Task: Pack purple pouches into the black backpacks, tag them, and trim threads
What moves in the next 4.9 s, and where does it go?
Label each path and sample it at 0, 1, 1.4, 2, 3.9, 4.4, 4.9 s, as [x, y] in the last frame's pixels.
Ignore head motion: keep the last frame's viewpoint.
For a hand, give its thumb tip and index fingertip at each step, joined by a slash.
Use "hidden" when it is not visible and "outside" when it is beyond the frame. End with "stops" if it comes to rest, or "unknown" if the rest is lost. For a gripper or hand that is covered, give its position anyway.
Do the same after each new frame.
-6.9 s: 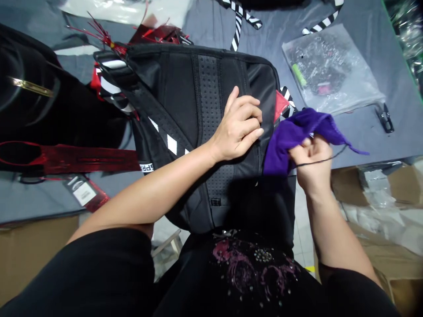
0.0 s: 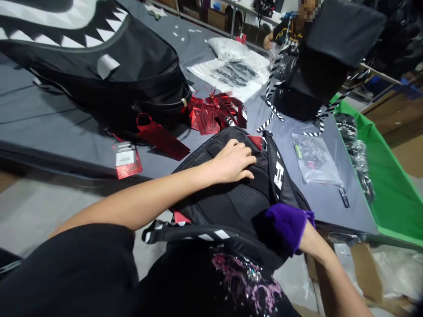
purple fabric pouch: [288, 225] [261, 194] [257, 196] [251, 185] hidden [258, 154] [269, 158]
black backpack with striped straps: [235, 198] [231, 182] [232, 191] [234, 192] [234, 186] [235, 189] [234, 184]
left hand: [254, 178]/[251, 167] [249, 166]/[249, 167] [245, 161]/[262, 138] [244, 160]/[262, 137] [246, 164]/[265, 138] [249, 159]/[258, 131] [252, 159]/[258, 134]
right hand: [277, 221]/[271, 208] [253, 198]/[250, 179] [258, 197]/[253, 200] [249, 184]/[242, 181] unknown

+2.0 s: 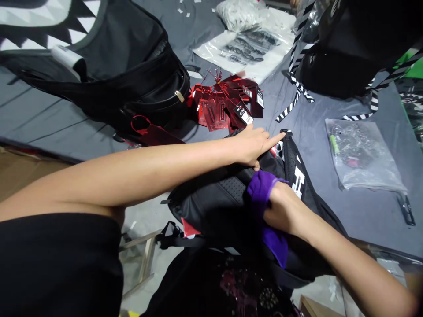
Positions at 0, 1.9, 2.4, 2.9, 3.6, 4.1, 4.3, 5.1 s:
purple fabric pouch: [266, 204] hidden [277, 156] [294, 164] [279, 162] [276, 156] stops
black backpack with striped straps: [245, 207] [244, 200] [246, 203] [244, 199] [251, 198] [248, 200] [248, 199] [250, 197]
left hand: [258, 164]/[284, 132] [261, 169]/[287, 135] [265, 163]/[277, 124] [268, 164]/[277, 130] [267, 158]/[276, 132] [265, 151]/[275, 134] stops

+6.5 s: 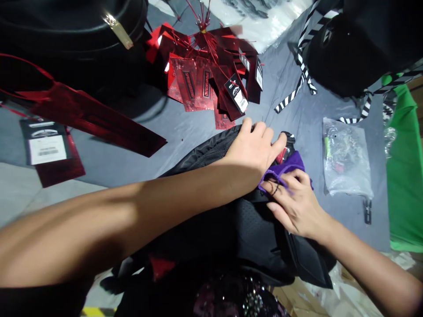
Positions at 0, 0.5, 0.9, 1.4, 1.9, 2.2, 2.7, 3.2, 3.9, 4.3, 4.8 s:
purple fabric pouch: [286, 169] [284, 166] [286, 167] [283, 168] [289, 176] [320, 181] [284, 174] [303, 179] [294, 167] [288, 173] [283, 240]
black backpack with striped straps: [241, 220] [241, 220] [241, 217] [239, 219] [241, 221] [243, 217] [242, 218] [247, 216] [245, 219] [250, 225] [231, 272]
left hand: [267, 163]/[283, 137] [267, 156]/[281, 135] [267, 156]/[281, 136] [266, 162]/[283, 138] [266, 164]/[284, 139] [264, 164]/[282, 138] [268, 164]/[300, 138] [272, 167]/[301, 142] [272, 160]/[299, 137] [266, 169]/[298, 133] [209, 202]/[254, 145]
right hand: [276, 202]/[266, 187] [263, 206]/[262, 191] [262, 203]/[262, 191] [262, 204]/[261, 187] [289, 202]/[279, 192] [334, 188]/[331, 185] [277, 196]/[268, 190] [319, 193]/[317, 181] [265, 196]/[263, 187] [266, 199]/[265, 190] [253, 278]/[252, 265]

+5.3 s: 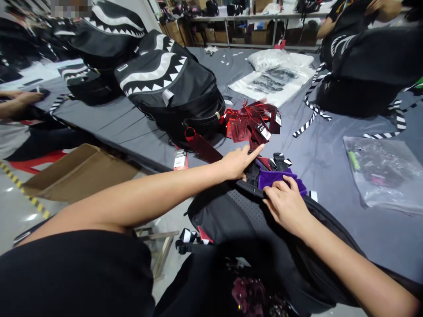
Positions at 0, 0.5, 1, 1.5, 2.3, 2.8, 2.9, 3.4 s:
purple fabric pouch: [280, 180] [295, 178] [294, 166] [292, 163] [289, 160] [282, 158] [273, 160] [272, 161]
black backpack with striped straps: [258, 225] [267, 216] [270, 205] [268, 201] [265, 200] [266, 198] [266, 197] [266, 194]
left hand: [244, 177]/[264, 144] [258, 160]/[279, 143] [265, 160]/[276, 139] [264, 158]/[275, 141] stops
right hand: [267, 198]/[265, 195] [280, 195]/[279, 189] [271, 186]/[273, 176] [268, 183]/[270, 175] [266, 183]/[267, 166] [282, 168]/[274, 157] [282, 165]/[277, 147] [268, 162]/[271, 137]

